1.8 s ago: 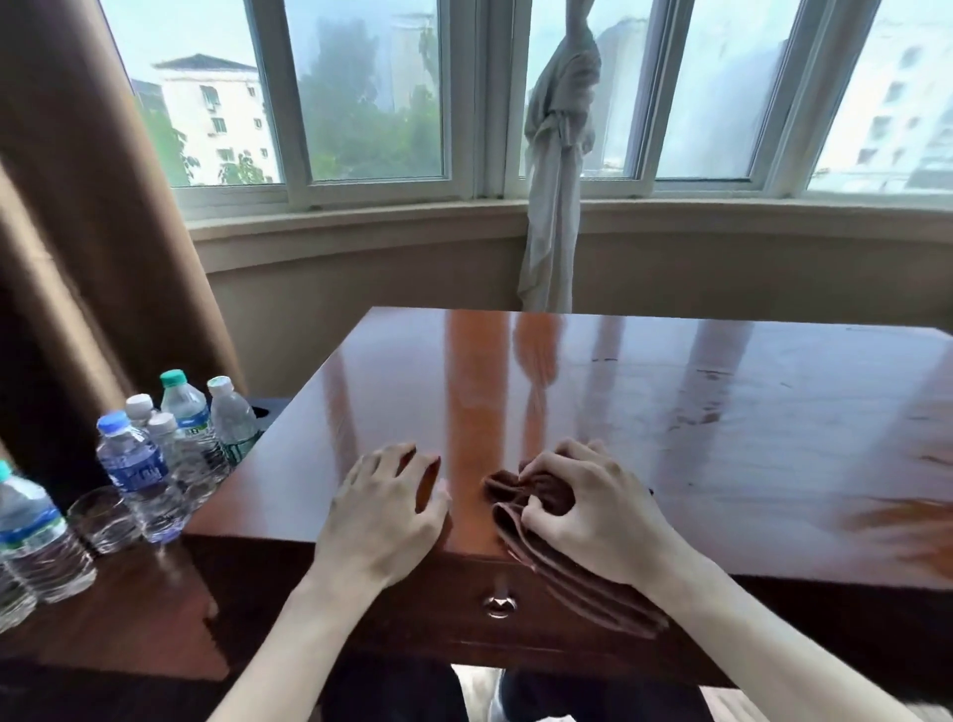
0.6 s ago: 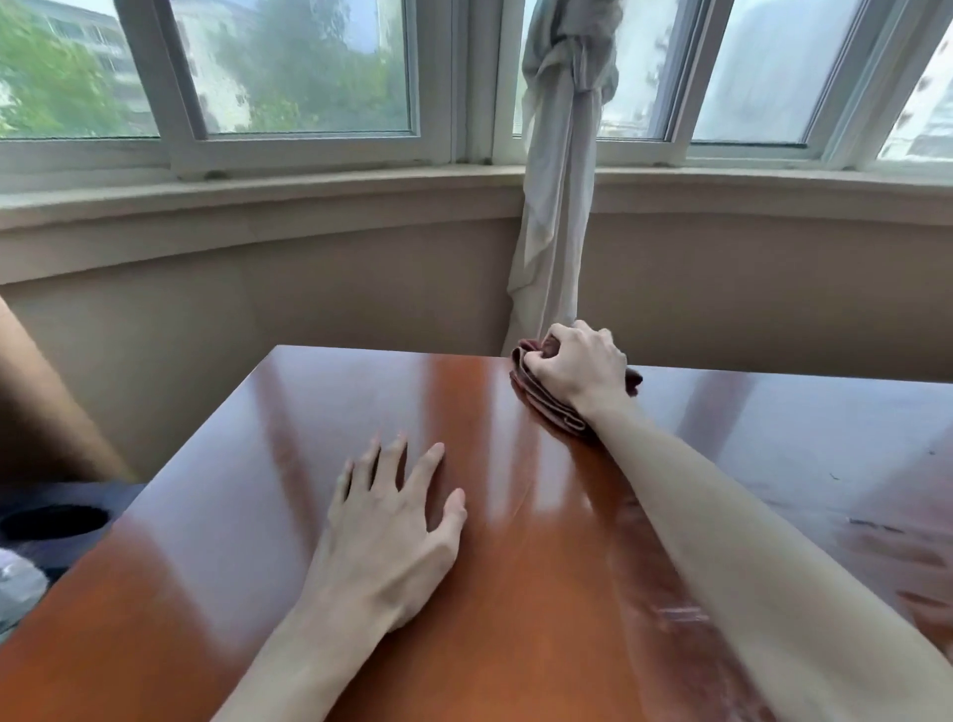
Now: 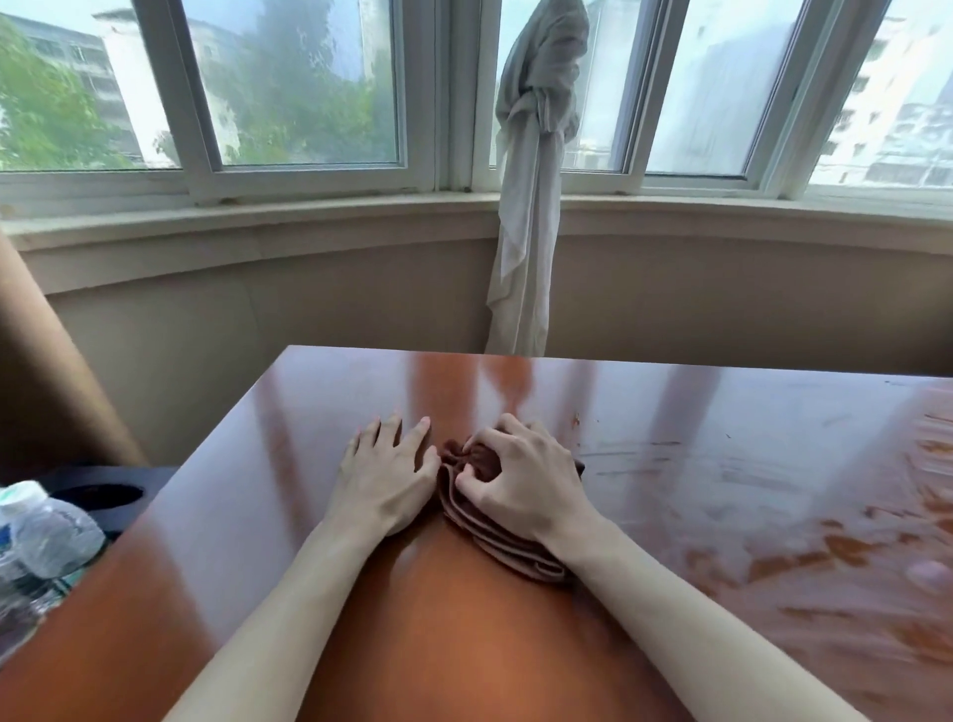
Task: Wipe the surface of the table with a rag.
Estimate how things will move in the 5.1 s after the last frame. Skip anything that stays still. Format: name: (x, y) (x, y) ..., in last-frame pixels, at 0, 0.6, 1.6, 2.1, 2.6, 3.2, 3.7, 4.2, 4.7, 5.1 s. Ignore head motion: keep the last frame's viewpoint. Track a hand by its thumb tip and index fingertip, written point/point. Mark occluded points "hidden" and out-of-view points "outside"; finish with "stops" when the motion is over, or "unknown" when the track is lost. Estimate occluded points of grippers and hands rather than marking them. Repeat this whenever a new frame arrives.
brown folded rag: (503, 514) (484, 375) (518, 379) (534, 552) (488, 377) (508, 504) (487, 388) (536, 558) (524, 382) (547, 563)
left hand: (432, 444)/(426, 412) (436, 440)/(428, 403) (442, 441)/(427, 406) (444, 448)/(427, 415) (440, 441)/(426, 405) (440, 448)/(427, 414) (439, 441)/(426, 408) (439, 448)/(426, 414) (438, 443)/(424, 407) (471, 475)/(452, 445)
right hand: (463, 471)/(473, 457) (460, 352)/(469, 354) (498, 355)/(509, 359) (492, 502)/(504, 488) (466, 351)/(475, 357) (468, 459)/(477, 450) (463, 364)/(471, 367) (496, 506)/(505, 490) (501, 357)/(513, 361) (506, 514)/(517, 499)

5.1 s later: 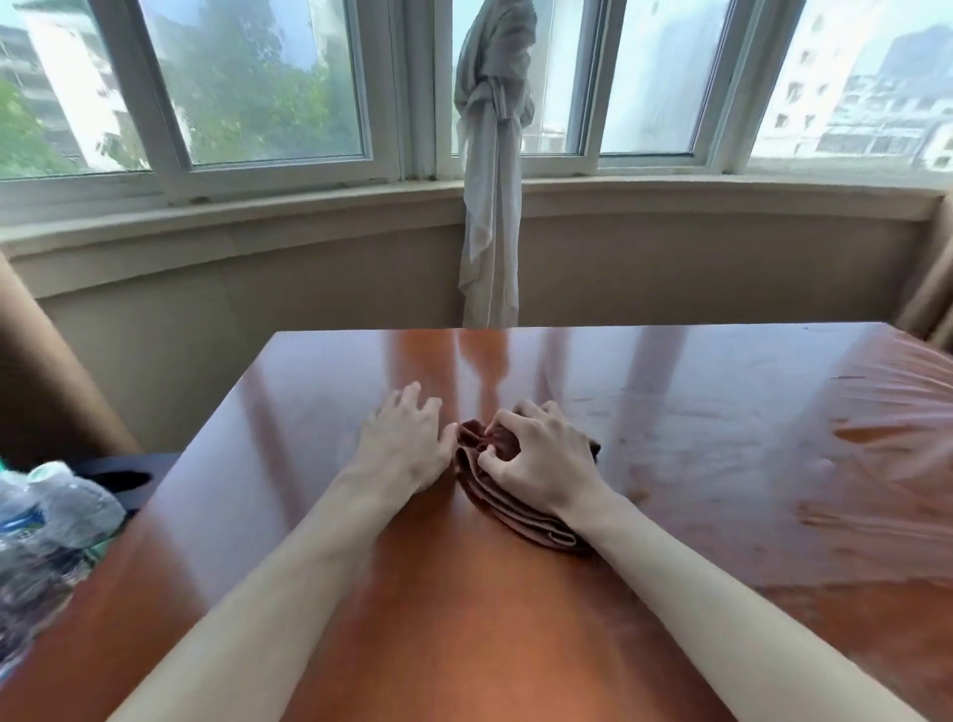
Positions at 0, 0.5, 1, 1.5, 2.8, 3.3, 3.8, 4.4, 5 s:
brown folded rag: (520, 488) (537, 588) outside outside (532, 461) (524, 350) (515, 483) (504, 359) (540, 406)
left hand: (452, 423)/(433, 402) (416, 663)/(395, 576) (383, 657)/(388, 583) (373, 674)/(387, 581) (447, 440)/(435, 414) (436, 392)/(419, 368) stops
right hand: (483, 451)/(492, 441) (488, 541)/(507, 530) (441, 692)/(456, 655) (520, 716)/(526, 666) (495, 424)/(508, 422) (503, 327)/(514, 331) (470, 448)/(477, 434) (482, 334)/(494, 337) (512, 375)/(522, 374)

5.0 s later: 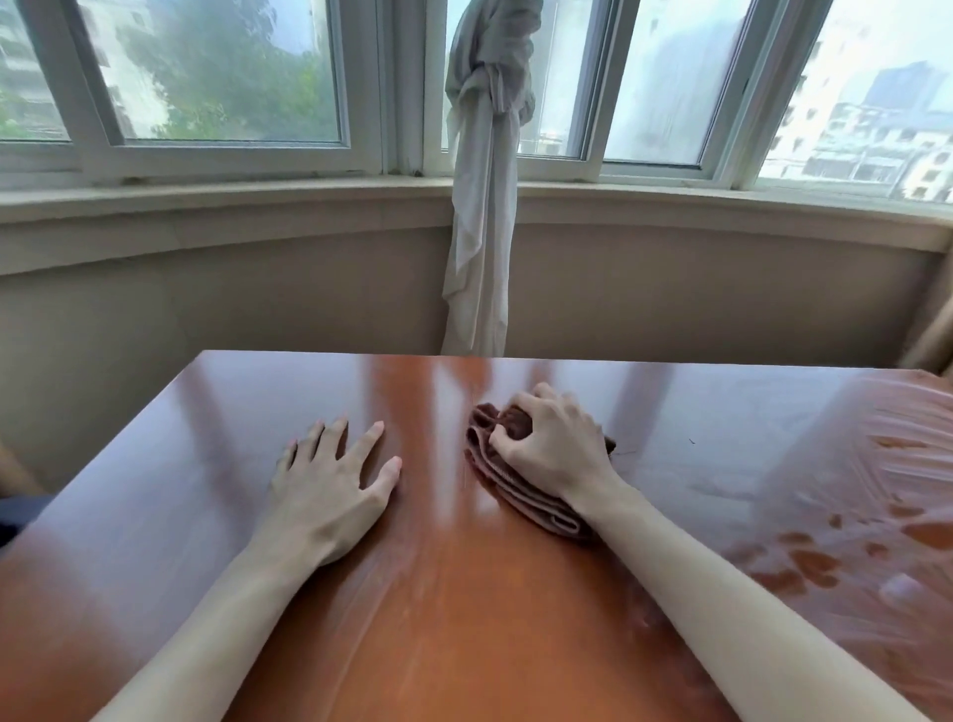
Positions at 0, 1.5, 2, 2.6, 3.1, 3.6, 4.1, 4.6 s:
brown folded rag: (529, 472) (413, 388) (386, 703) (340, 485) outside outside outside outside
left hand: (393, 457)/(376, 418) (436, 470)/(408, 420) (345, 474)/(354, 444) (208, 544)/(209, 495) outside outside outside outside
right hand: (494, 430)/(508, 427) (387, 361)/(397, 360) (324, 685)/(322, 644) (297, 459)/(315, 450) outside outside outside outside

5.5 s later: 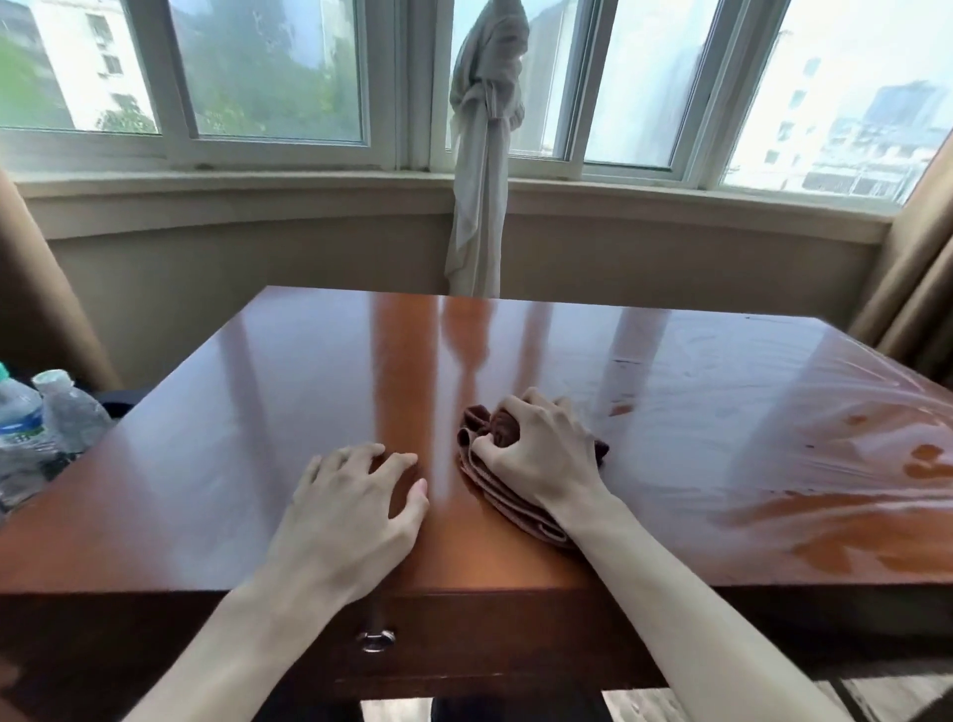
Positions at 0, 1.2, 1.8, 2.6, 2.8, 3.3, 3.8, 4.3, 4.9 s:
brown folded rag: (520, 475) (502, 397) (407, 324) (490, 400) (505, 346) (483, 344) (492, 354) (465, 343) (448, 345)
left hand: (424, 480)/(417, 449) (415, 352)/(402, 334) (416, 342)/(402, 324) (414, 350)/(401, 331) (413, 348)/(401, 332) (412, 348)/(403, 329) (413, 347)/(401, 331) (405, 342)/(402, 332) (318, 355)/(311, 338)
right hand: (479, 434)/(496, 432) (476, 367)/(487, 364) (385, 304)/(395, 307) (461, 368)/(466, 365) (483, 322)/(493, 325) (461, 321)/(468, 325) (470, 330)/(472, 329) (443, 321)/(449, 322) (420, 319)/(433, 325)

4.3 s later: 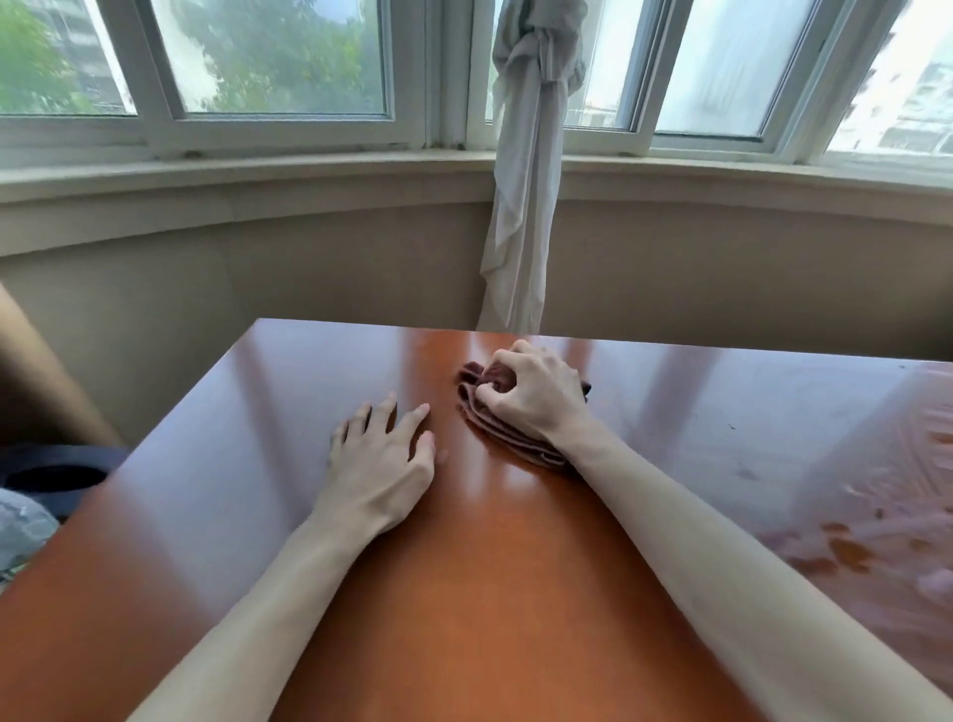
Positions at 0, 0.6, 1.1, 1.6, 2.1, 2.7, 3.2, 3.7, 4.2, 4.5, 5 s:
brown folded rag: (512, 415) (489, 422) (380, 497) (490, 367) (412, 405) (265, 636) outside outside outside outside outside
left hand: (428, 433)/(425, 404) (302, 456)/(297, 419) (295, 451)/(295, 414) (301, 453)/(295, 413) (226, 470)/(233, 434) (200, 508)/(208, 467) outside outside outside outside/(368, 720) outside/(374, 714)
right hand: (482, 386)/(490, 382) (450, 388)/(468, 389) (336, 470)/(347, 459) (461, 338)/(478, 345) (379, 378)/(386, 371) (196, 630)/(191, 603) outside outside outside outside outside

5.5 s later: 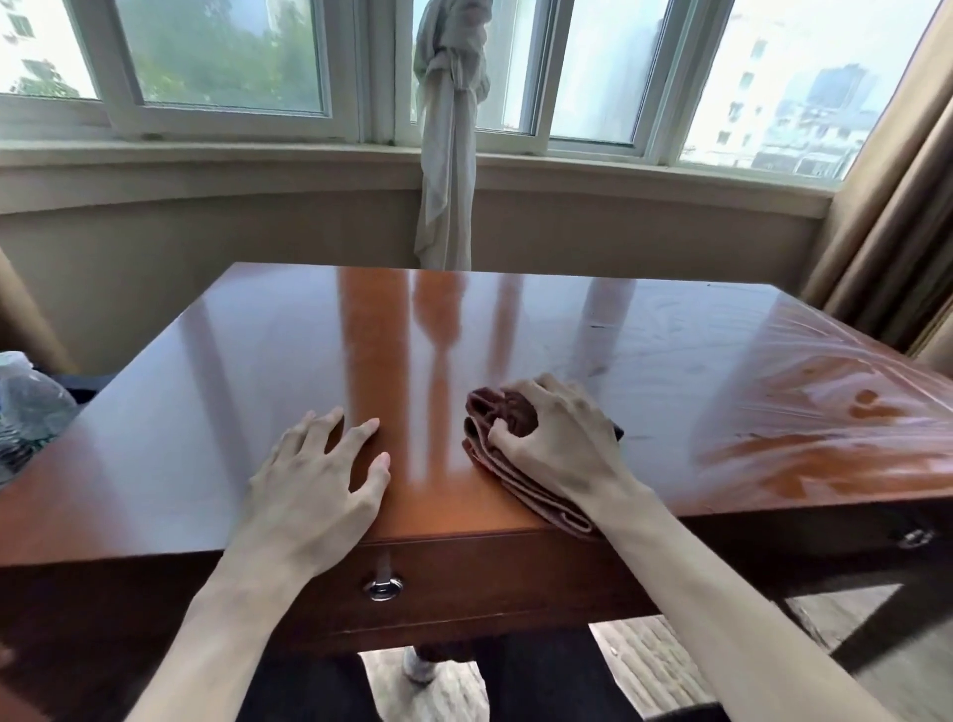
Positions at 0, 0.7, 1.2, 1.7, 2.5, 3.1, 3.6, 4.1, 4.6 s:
brown folded rag: (530, 460) (512, 426) (494, 305) (484, 327) (470, 288) (400, 343) (387, 282) (432, 360) (485, 297)
left hand: (383, 449)/(375, 408) (404, 418)/(392, 395) (418, 313)/(404, 297) (419, 313)/(403, 294) (418, 312)/(408, 292) (336, 311)/(322, 299) (334, 307)/(317, 290) (332, 311)/(319, 299) (334, 312)/(321, 302)
right hand: (492, 420)/(494, 390) (474, 390)/(485, 384) (473, 283)/(483, 287) (461, 303)/(470, 305) (450, 267)/(461, 272) (372, 319)/(376, 318) (366, 261)/(375, 265) (405, 337)/(405, 334) (463, 279)/(475, 282)

